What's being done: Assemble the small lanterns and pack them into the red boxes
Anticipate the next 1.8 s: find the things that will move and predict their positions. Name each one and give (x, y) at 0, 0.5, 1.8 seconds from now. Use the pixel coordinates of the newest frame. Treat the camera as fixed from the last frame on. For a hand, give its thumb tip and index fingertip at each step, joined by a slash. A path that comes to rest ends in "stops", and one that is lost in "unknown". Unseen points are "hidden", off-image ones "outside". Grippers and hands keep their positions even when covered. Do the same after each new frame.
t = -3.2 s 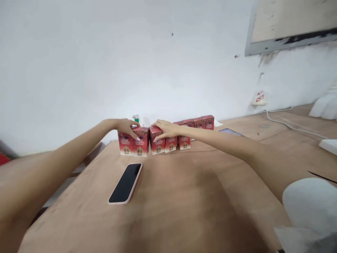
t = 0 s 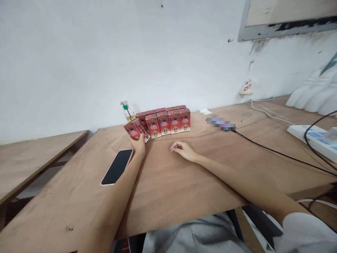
red lantern box: (136, 129) (170, 144) (169, 144)
left hand: (144, 133)/(137, 133) (167, 155)/(163, 140) (165, 155)/(163, 138)
right hand: (171, 149)/(171, 149) (183, 135)/(180, 134) (178, 145)/(175, 132)

